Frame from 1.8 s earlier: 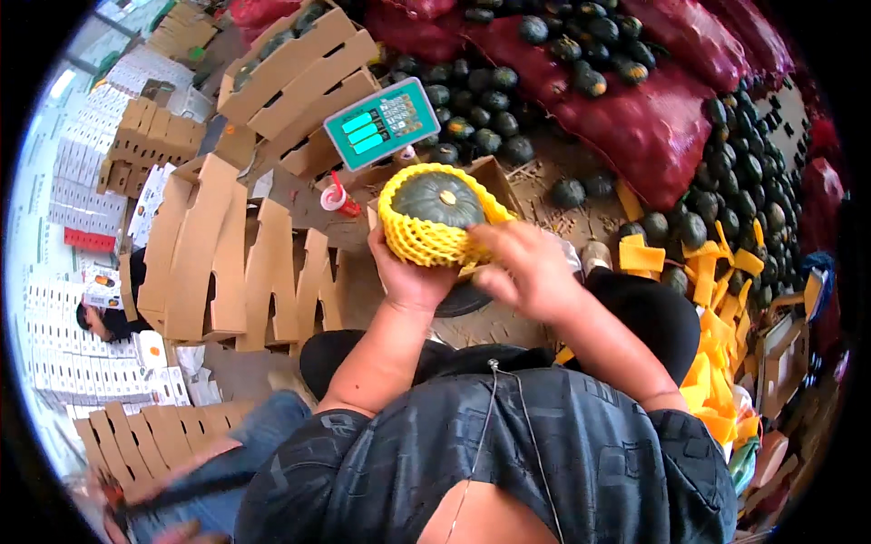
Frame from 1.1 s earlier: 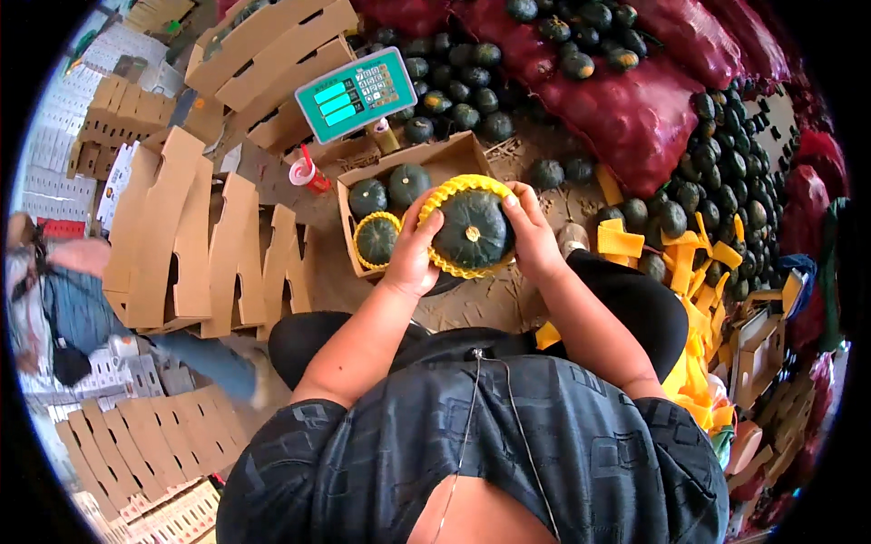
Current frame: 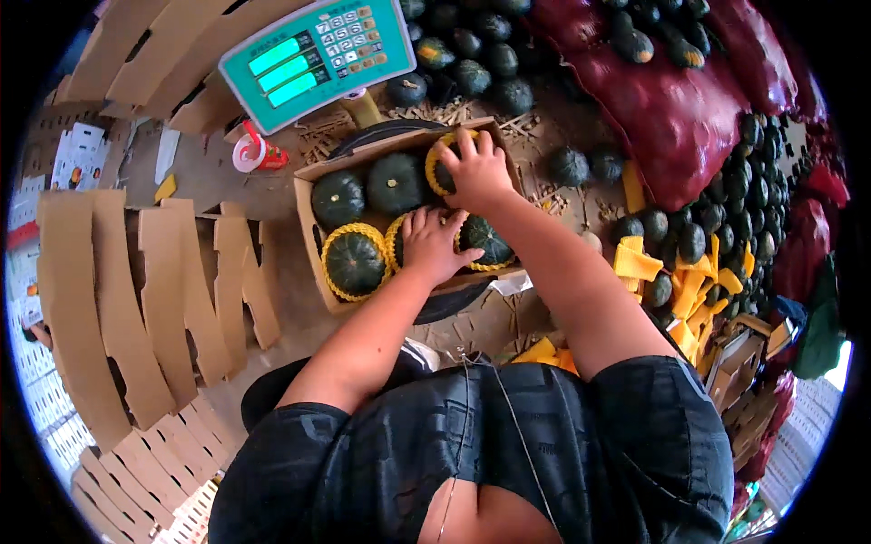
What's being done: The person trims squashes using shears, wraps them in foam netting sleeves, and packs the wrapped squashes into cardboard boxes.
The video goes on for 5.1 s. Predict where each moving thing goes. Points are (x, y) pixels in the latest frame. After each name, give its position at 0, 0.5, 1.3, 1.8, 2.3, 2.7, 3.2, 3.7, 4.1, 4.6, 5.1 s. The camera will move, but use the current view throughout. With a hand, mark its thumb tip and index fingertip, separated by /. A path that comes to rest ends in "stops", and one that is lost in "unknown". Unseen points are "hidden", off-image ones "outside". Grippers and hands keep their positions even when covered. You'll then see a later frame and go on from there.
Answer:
yellow foam net sleeve: (433, 166) (472, 209) stops
dark green squash: (396, 184) (396, 184) (396, 184) (396, 184) (396, 184) (396, 184) (396, 184) (400, 203) (408, 294) (479, 329) (464, 356)
yellow foam net sleeve: hidden hidden (622, 269) (527, 449) (459, 358) (478, 339) (557, 301) (547, 291) (485, 321) (491, 302) (440, 365)
left hand: (477, 252)/(465, 208) (453, 254)/(441, 210) (435, 302)/(425, 276) (578, 475)/(579, 456) (417, 348)/(397, 340) (425, 329)/(466, 304) (450, 207)/(423, 183) (349, 208)/(393, 176) (356, 300)/(365, 235) (484, 368)/(421, 263) (392, 436)/(459, 337)
right hand: (454, 199)/(440, 144) (625, 263)/(623, 252) (623, 271)/(637, 262) (586, 466)/(560, 421) (522, 410)/(550, 404) (539, 335)/(488, 335) (620, 309)/(564, 264) (604, 292)/(537, 252) (472, 408)/(459, 326) (502, 407)/(466, 353) (541, 384)/(525, 305)

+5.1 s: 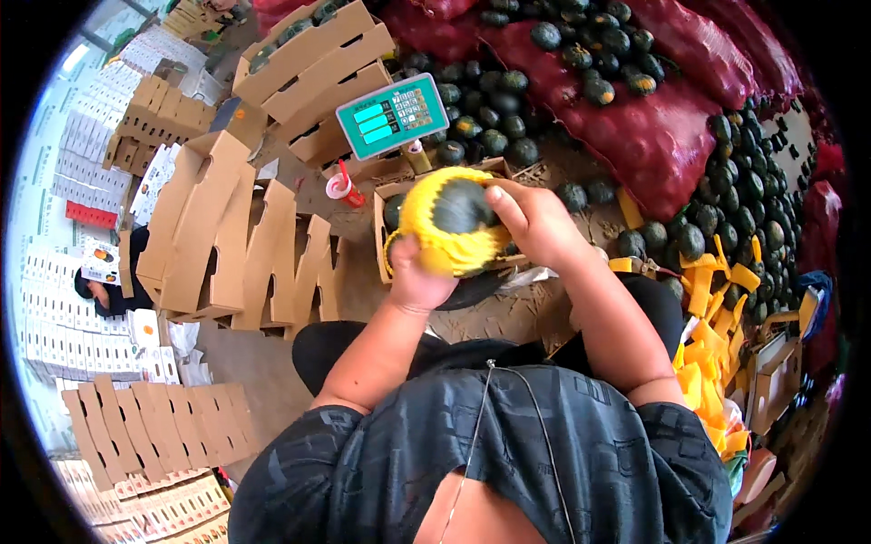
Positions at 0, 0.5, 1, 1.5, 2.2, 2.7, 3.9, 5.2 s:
dark green squash: (457, 215) (475, 201) (486, 229) (493, 249) (440, 201) (429, 204) (437, 204) (437, 204)
yellow foam net sleeve: (449, 242) (474, 250) (479, 275) (474, 245) (420, 200) (410, 203) (425, 216) (425, 216)
left hand: (411, 228)/(451, 193) (431, 206)/(443, 176) (471, 261)/(444, 192) (481, 247)/(483, 232) (425, 234)/(417, 210) (427, 236)/(418, 212) (396, 232)/(390, 213) (445, 237)/(442, 228)
right hand: (486, 197)/(488, 190) (513, 183)/(514, 164) (518, 181)/(506, 170) (489, 279)/(495, 212) (438, 224)/(433, 180) (433, 230)/(421, 187) (644, 295)/(645, 295) (491, 252)/(474, 228)

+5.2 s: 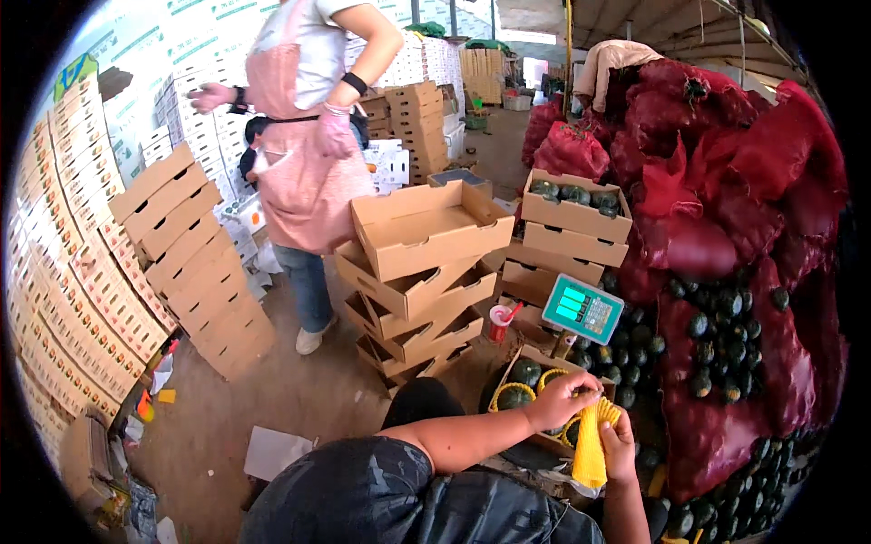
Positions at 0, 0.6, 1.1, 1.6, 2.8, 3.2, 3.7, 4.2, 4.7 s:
dark green squash: (525, 373) (525, 373) (525, 373) (520, 372) (566, 368) (586, 394) (582, 383) (573, 359) (602, 379)
yellow foam net sleeve: (592, 442) (573, 411) (569, 426) (610, 427) (592, 389) (606, 396) (590, 384) (559, 369) (590, 406)
left hand: (597, 396)/(596, 391) (560, 400)/(564, 387) (565, 392)/(576, 403) (523, 391)/(527, 362) (559, 354)/(562, 341) (587, 396)/(593, 374) (585, 397)/(576, 361) (548, 342)/(578, 341) (595, 383)/(591, 356)
right hand: (603, 424)/(604, 405) (594, 428)/(599, 421) (600, 409)/(572, 411) (643, 422)/(618, 414) (594, 395)/(592, 374) (600, 410)/(593, 397) (576, 409)/(590, 398) (562, 422)/(581, 385) (629, 384)/(632, 367)

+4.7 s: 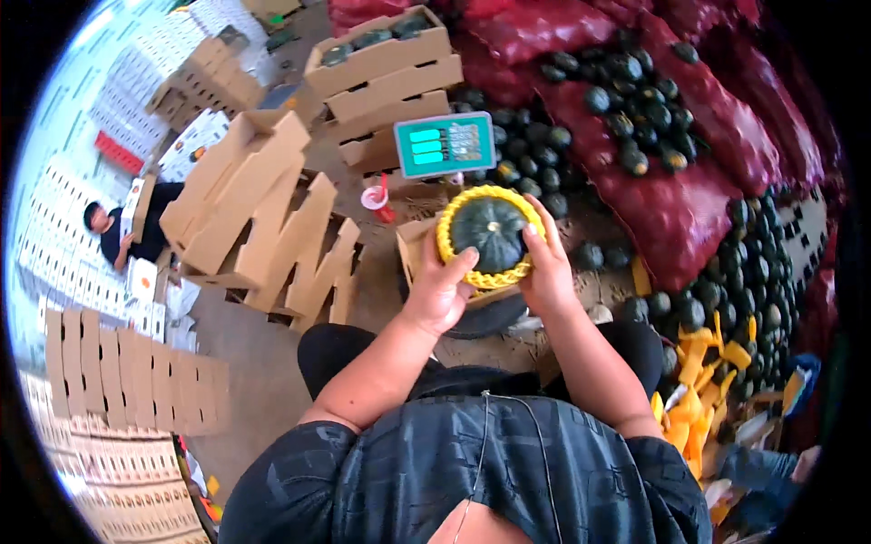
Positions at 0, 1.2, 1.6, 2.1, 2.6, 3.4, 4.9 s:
dark green squash: (508, 228) (508, 228) (508, 228) (508, 228) (508, 228) (508, 228) (295, 205)
yellow foam net sleeve: (510, 246) (510, 246) (510, 246) (510, 246) (510, 246) (510, 246) (338, 236)
dark green squash: (464, 235) (464, 235) (464, 235) (464, 235) (464, 235) (464, 235) (259, 299)
yellow foam net sleeve: (453, 250) (453, 250) (453, 250) (453, 250) (453, 250) (453, 250) (305, 317)
dark green squash: (490, 234) (457, 241) (422, 244) (425, 249) (427, 250) (425, 247) (240, 373)
yellow foam net sleeve: (490, 279) (447, 242) (412, 246) (413, 251) (412, 253) (422, 266) (270, 401)
open cardboard box: (456, 258) (456, 258) (456, 258) (456, 258) (456, 258) (456, 258) (320, 332)
left hand: (476, 251)/(460, 213) (449, 274)/(439, 266) (462, 292)/(441, 273) (463, 292)/(443, 275) (462, 290)/(443, 273) (389, 254)/(379, 258) (267, 419)/(288, 393)
right hand: (529, 225)/(525, 198) (450, 258)/(458, 215) (420, 259)/(418, 221) (429, 264)/(413, 231) (428, 268)/(412, 237) (560, 238)/(570, 238) (429, 129)/(371, 148)

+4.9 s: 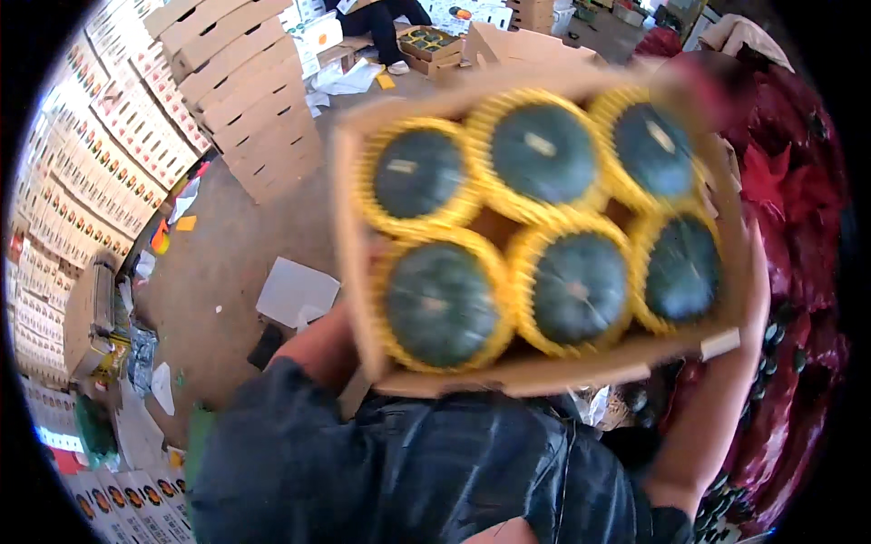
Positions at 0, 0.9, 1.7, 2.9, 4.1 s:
dark green squash: (653, 150) (390, 230) (398, 85) hidden hidden
yellow foam net sleeve: (644, 200) (389, 244) (398, 90) hidden hidden
dark green squash: (542, 152) (353, 222) (374, 89) hidden hidden
yellow foam net sleeve: (539, 208) (353, 236) (375, 95) hidden hidden
dark green squash: (416, 171) (338, 249) (375, 103) hidden hidden
yellow foam net sleeve: (415, 223) (336, 264) (375, 109) hidden hidden
open cardboard box: (539, 231) (354, 262) (390, 107) hidden hidden
open cardboard box: (531, 52) (531, 52) (531, 52) (615, 307) (650, 365)
left hand: (408, 234)/(458, 239) (331, 306)/(340, 300) (337, 126)/(342, 133) (556, 282)/(564, 279) (592, 401)/(597, 397)
right hand: (750, 228)/(724, 194) (576, 256)/(560, 248) (623, 360)/(615, 356) (554, 521)/(553, 520) (582, 524)/(578, 530)

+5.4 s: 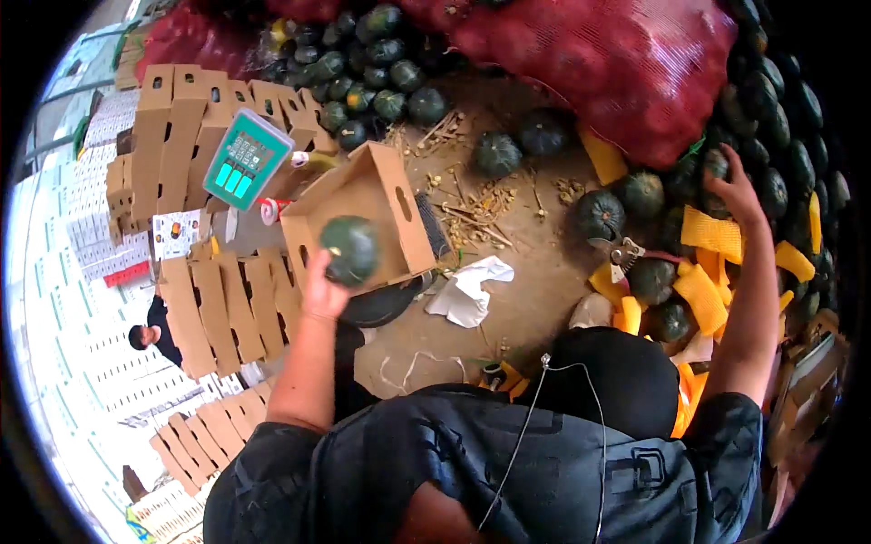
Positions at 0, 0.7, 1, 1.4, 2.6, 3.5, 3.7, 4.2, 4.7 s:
dark green squash: (348, 250) (346, 274) (349, 271) (349, 269) (357, 274) stops
green squash with orange patch: (597, 216) (597, 216) (597, 216) (580, 199) (584, 192) stops
ribbed green squash: (716, 170) (693, 192) (658, 234) stops
dark green squash: hidden hidden hidden hidden (705, 185) (721, 188) (723, 251) stops
dark green squash: hidden hidden hidden hidden (710, 135) (710, 135) (710, 135) (691, 145) (671, 175)
left hand: (325, 250)/(337, 237) (334, 271)/(328, 272) (351, 264)/(332, 255) (353, 274)/(333, 252) (466, 279)/(465, 261) (478, 280)/(478, 266) (475, 293)/(475, 279) (479, 289)/(479, 276) (481, 279)/(480, 266)
right hand: (706, 168)/(716, 143) (633, 227)/(646, 186) (593, 284)/(599, 239) (573, 207)/(584, 178) (686, 274)/(694, 261) (708, 198)/(719, 186) (710, 166)/(722, 150) (682, 158)/(704, 144) (724, 164)/(735, 133)

